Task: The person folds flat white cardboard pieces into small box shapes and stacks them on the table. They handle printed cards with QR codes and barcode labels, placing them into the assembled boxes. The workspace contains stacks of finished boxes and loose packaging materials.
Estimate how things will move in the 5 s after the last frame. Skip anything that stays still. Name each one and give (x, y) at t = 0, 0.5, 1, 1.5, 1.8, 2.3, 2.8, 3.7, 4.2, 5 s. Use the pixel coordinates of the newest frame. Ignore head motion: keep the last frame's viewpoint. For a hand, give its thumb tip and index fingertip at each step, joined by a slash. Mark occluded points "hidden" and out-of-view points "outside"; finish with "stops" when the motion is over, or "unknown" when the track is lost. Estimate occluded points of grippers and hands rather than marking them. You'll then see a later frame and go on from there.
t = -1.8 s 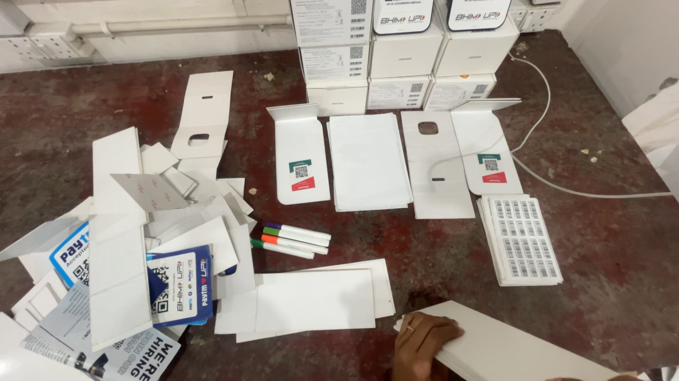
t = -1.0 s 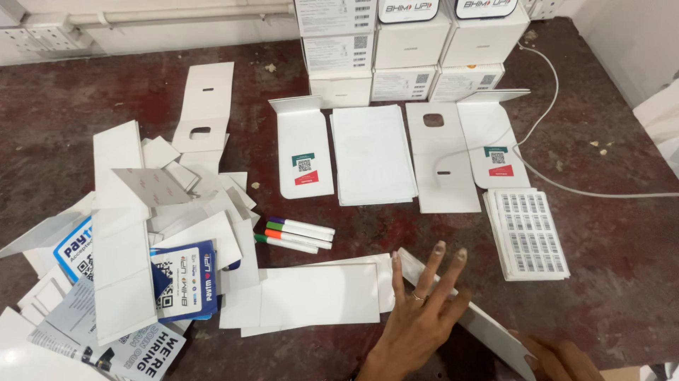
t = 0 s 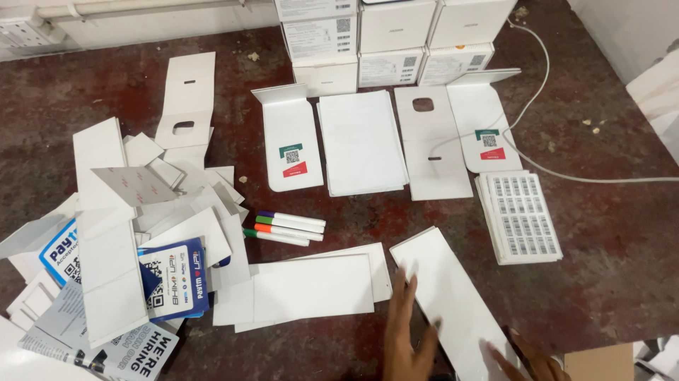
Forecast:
stack of white cardboard strips: (456, 307) (460, 307) (462, 307) (468, 296) (471, 285) (469, 276) (463, 271) (394, 300) stops
white cardboard strip: (313, 287) (313, 287) (313, 287) (313, 287) (313, 287) (313, 287) (313, 287) (316, 292) (324, 294) (343, 280)
left hand: (438, 321)/(411, 277) (433, 269)/(415, 237) (427, 270)/(397, 231) (459, 311)/(426, 256) (452, 294)/(427, 247) (451, 293)/(424, 248) (454, 289)/(429, 240) (318, 300)/(315, 274) (315, 308)/(315, 287) (330, 307)/(289, 284)
right hand: (502, 351)/(504, 323) (496, 356)/(499, 327) (492, 356)/(495, 326) (488, 351)/(492, 321) (493, 348)/(495, 316) (486, 299)/(494, 260) (488, 300)/(491, 259) (342, 318)/(333, 267) (358, 341)/(364, 275) (393, 291)/(399, 280)

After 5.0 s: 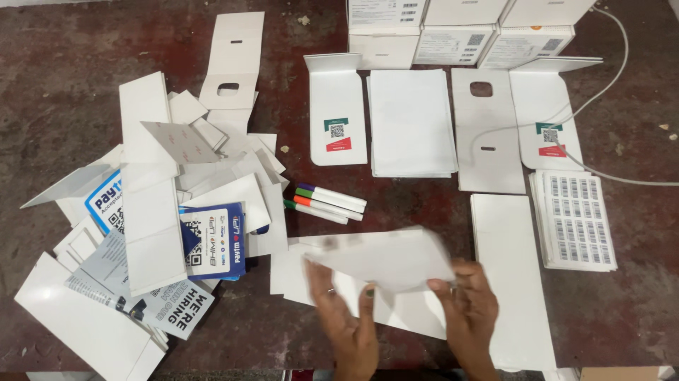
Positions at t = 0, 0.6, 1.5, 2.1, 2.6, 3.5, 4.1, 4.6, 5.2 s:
white cardboard strip: (382, 260) (503, 225) (509, 269) (507, 271) (511, 275) (511, 275) hidden hidden hidden
white cardboard strip: (366, 298) (366, 298) (366, 298) (366, 298) (358, 287) (403, 328) (491, 249) (512, 273) (509, 274)
left hand: (371, 287)/(331, 259) (472, 289)/(461, 250) (518, 323)/(474, 277) (502, 319)/(469, 271) (374, 320)/(349, 280) (383, 312)/(349, 274) (487, 309)/(449, 263) (512, 303)/(479, 259) (514, 299)/(475, 263)
right hand: (432, 278)/(439, 267) (511, 292)/(540, 262) (524, 318)/(547, 296) (516, 307)/(536, 284) (400, 320)/(405, 253) (431, 306)/(424, 293) (519, 300)/(535, 274) (536, 304)/(553, 284) (533, 309)/(544, 282)

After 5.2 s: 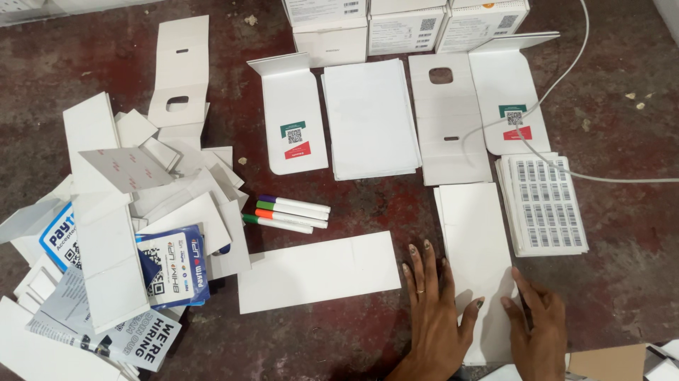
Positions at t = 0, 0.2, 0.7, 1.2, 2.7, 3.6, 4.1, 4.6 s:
stack of white cardboard strips: (476, 272) (476, 271) (478, 273) (477, 273) (464, 279) stops
bunch of colored markers: (287, 214) (287, 214) (287, 214) (287, 214) (293, 269) (289, 300) stops
creased white cardboard strip: (110, 261) (110, 261) (110, 261) (110, 261) (110, 261) (100, 263) (115, 275) (216, 340)
left hand: (480, 300)/(441, 263) (484, 308)/(442, 267) (476, 282)/(436, 247) (483, 281)/(437, 244) (309, 281)/(323, 260) (178, 281)/(127, 271) (145, 309)/(67, 311) outside
right hand: (504, 303)/(513, 274) (508, 301)/(514, 272) (509, 301)/(516, 271) (510, 301)/(515, 271) (508, 304)/(521, 273) (224, 291)/(210, 259) (221, 291)/(210, 259) (268, 306)/(183, 308)

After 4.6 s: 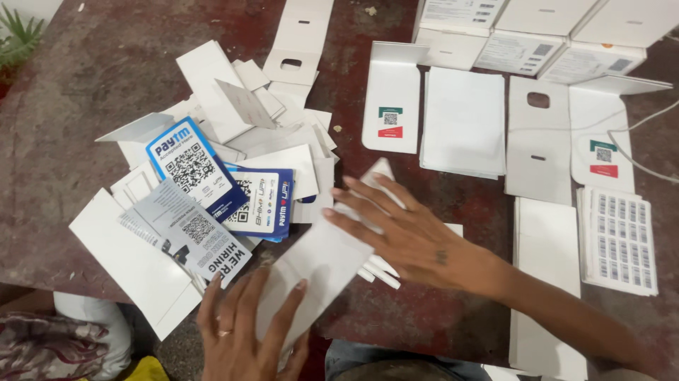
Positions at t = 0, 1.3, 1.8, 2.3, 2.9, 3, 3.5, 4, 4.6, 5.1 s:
stack of white cardboard strips: (547, 265) (547, 265) (547, 265) (560, 274) (562, 272) (564, 271) (557, 282) stops
creased white cardboard strip: (318, 259) (568, 285) (557, 278) hidden hidden hidden hidden hidden hidden hidden
glossy white cardboard strip: hidden (488, 266) (538, 257) (585, 262) (587, 262) (589, 261) (574, 275) (573, 272) (569, 274) (569, 276)
left hand: (308, 338)/(294, 284) (470, 274)/(450, 274) (508, 268)/(469, 234) (565, 283)/(526, 233) (578, 289)/(543, 237) (584, 302)/(545, 243) (538, 352)/(541, 308) (556, 376)/(536, 299) (537, 372)/(529, 297) (545, 372)/(541, 303)
right hand: (381, 239)/(329, 211) (589, 308)/(608, 296) (584, 303)/(604, 285) (568, 300)/(594, 282) (566, 306)/(591, 276) (570, 290)/(605, 255) (537, 215)/(542, 192) (516, 219)/(535, 195) stops

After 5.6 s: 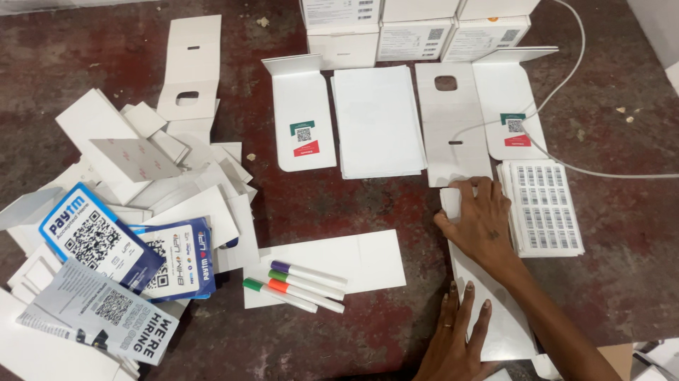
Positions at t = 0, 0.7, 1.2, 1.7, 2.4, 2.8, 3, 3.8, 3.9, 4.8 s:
stack of white cardboard strips: (485, 277) (486, 282) (480, 283) (447, 314) stops
glossy white cardboard strip: (486, 277) (487, 283) (480, 284) (448, 314) stops
Paytm BHIM UPI QR card: (175, 260) (175, 260) (175, 260) (175, 260) (226, 266) (332, 257) (385, 165) (376, 120) (376, 118) (357, 135)
blue Paytm QR card: (100, 241) (100, 241) (100, 241) (100, 241) (100, 241) (100, 241) (100, 241) (100, 241) (100, 241) (248, 242)
left hand: (507, 369)/(488, 302) (499, 371)/(485, 304) (503, 365)/(481, 303) (305, 296)/(276, 270) (273, 290)/(276, 279) (377, 313)/(375, 299) (372, 300)/(365, 275) (334, 296)/(340, 263) (282, 292)/(276, 262) (320, 272)/(319, 258)
right hand: (441, 216)/(456, 186) (441, 215)/(458, 185) (441, 216)/(456, 185) (423, 216)/(433, 187) (327, 280)/(323, 232) (372, 264)/(368, 265) (419, 180)/(419, 170) (357, 169)/(365, 137) (351, 176)/(366, 138) (320, 263)/(311, 242)

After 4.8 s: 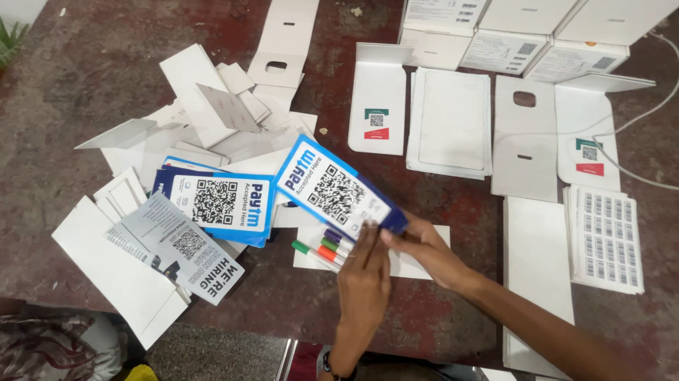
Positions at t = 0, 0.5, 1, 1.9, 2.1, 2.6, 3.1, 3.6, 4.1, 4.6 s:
blue Paytm QR card: (339, 195) (498, 92) (454, 109) (449, 123) (449, 123) (449, 123) hidden hidden hidden hidden
blue Paytm QR card: (217, 202) (219, 205) (223, 205) (351, 204) (387, 184) (469, 93) (449, 123) (449, 123) (449, 123) hidden
Paytm QR card with yellow tab: hidden hidden hidden (216, 208) (216, 208) (216, 209) (250, 201) (376, 180) (466, 92) (452, 119)
left hand: (379, 248)/(380, 234) (274, 230)/(250, 214) (280, 234)/(249, 221) (395, 255)/(394, 240) (370, 252)/(367, 233) (267, 236)/(248, 223) (299, 238)/(290, 219) (377, 243)/(375, 224) (269, 226)/(243, 214) (258, 230)/(244, 215)
right hand: (383, 237)/(373, 219) (501, 134)/(499, 122) (449, 156)/(438, 138) (389, 218)/(383, 213) (424, 197)/(417, 190) (481, 145)/(470, 104) (412, 185)/(431, 143) (428, 194)/(418, 189) (483, 157)/(464, 117) (433, 170)/(437, 146)

